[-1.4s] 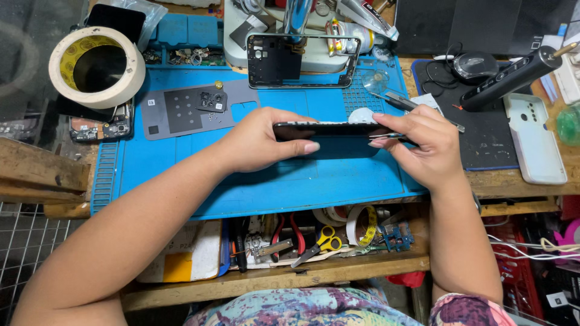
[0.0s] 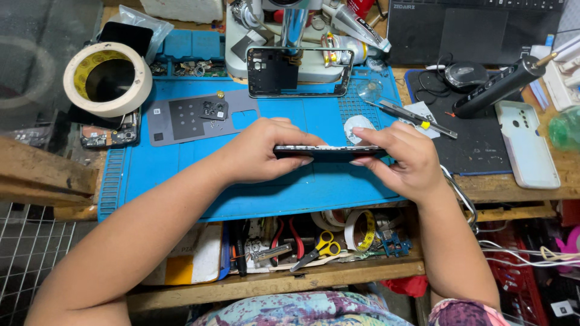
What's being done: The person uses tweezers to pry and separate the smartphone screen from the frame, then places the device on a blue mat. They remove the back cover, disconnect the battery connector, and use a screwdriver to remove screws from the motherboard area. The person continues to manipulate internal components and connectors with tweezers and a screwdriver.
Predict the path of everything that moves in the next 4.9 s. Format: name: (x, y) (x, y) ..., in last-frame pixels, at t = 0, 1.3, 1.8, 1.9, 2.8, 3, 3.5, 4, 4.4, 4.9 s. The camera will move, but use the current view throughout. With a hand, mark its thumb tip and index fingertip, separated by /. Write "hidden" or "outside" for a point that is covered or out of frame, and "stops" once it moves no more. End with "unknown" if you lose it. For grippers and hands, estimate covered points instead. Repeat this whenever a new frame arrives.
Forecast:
opened black smartphone: (330, 150) (316, 144) (324, 148) (324, 149) (324, 148) (324, 148) (324, 149) (322, 149) (323, 146) (323, 141)
curved metal tweezers: hidden hidden (370, 139) (370, 139) (373, 139) (374, 139) (373, 140) (373, 141) (371, 140) (365, 127)
left hand: (304, 165)/(324, 148) (303, 160)/(319, 141) (303, 164)/(322, 146) (304, 165)/(323, 146) (305, 164)/(323, 146) (304, 164)/(324, 146) (304, 165)/(322, 147) (304, 164)/(322, 146) (304, 163)/(320, 144) (303, 157)/(318, 137)
right hand: (357, 162)/(357, 132) (344, 177)/(303, 153) (373, 144)/(352, 136) (370, 146)/(350, 138) (376, 146)/(353, 138) (378, 146)/(354, 137) (378, 146)/(353, 137) (376, 147)/(352, 138) (374, 139)/(349, 137) (371, 127)/(343, 127)

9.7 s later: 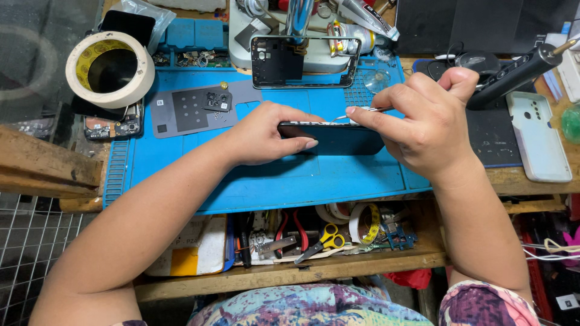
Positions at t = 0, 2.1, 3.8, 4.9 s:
curved metal tweezers: (373, 110) hidden (374, 109) (408, 131)

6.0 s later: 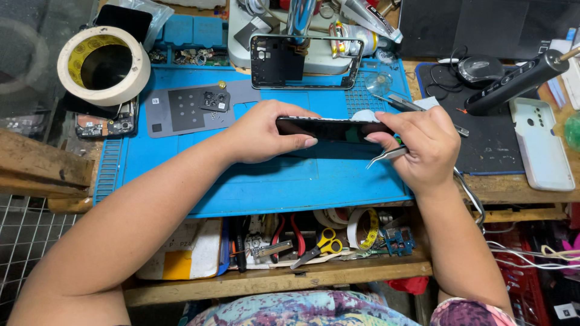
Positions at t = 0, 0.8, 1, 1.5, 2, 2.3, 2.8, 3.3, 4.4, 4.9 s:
curved metal tweezers: (391, 153) (414, 143) (411, 145) (406, 150) stops
right hand: (366, 137)/(381, 116) (408, 106)/(407, 98) (403, 109)/(403, 102) (398, 113)/(405, 110) stops

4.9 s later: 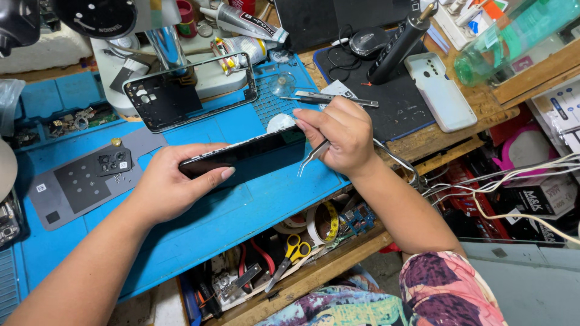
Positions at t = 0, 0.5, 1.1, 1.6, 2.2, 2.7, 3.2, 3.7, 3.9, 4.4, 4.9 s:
curved metal tweezers: (318, 151) (317, 151) (317, 149) (317, 149) (329, 144) (330, 146) (328, 150) (328, 150) (326, 148) (321, 154) (319, 157)
charging cable with green-lit plug: (396, 158) (396, 158) (396, 158) (396, 158) (309, 137) (308, 138) (308, 140) (303, 142) stops
right hand: (297, 120)/(298, 113) (297, 120)/(298, 114) (297, 119)/(299, 112) (296, 119)/(298, 112) (306, 154)/(310, 134) (307, 149)/(312, 137) (306, 150)/(310, 140) (306, 152)/(311, 140) (301, 158)/(299, 126) (289, 150)/(290, 119) (288, 147)/(289, 120)

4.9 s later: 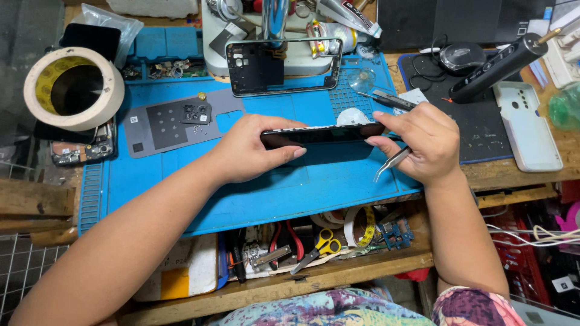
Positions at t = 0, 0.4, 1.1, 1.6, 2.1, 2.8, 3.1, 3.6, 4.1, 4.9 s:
opened black smartphone: (323, 135) (323, 135) (321, 138) (321, 139) (311, 144) (309, 149) stops
curved metal tweezers: (397, 158) (398, 157) (393, 157) (386, 161) (383, 168) (382, 170) (384, 168) (396, 157) (417, 111) (440, 94)
left hand: (300, 155)/(306, 134) (300, 154)/(307, 134) (297, 155)/(311, 134) (280, 149)/(312, 138) (271, 157)/(307, 136) (282, 188)/(293, 116) (283, 182)/(292, 118) (280, 185)/(290, 124) (283, 185)/(269, 153) (284, 183)/(277, 143)
right hand: (366, 141)/(378, 115) (367, 137)/(378, 114) (363, 145)/(374, 117) (374, 151)/(366, 131) (366, 153)/(360, 142) (367, 155)/(355, 149) (366, 166)/(355, 151) (375, 150)/(375, 132) (404, 107)/(409, 93) (439, 107)/(442, 85)

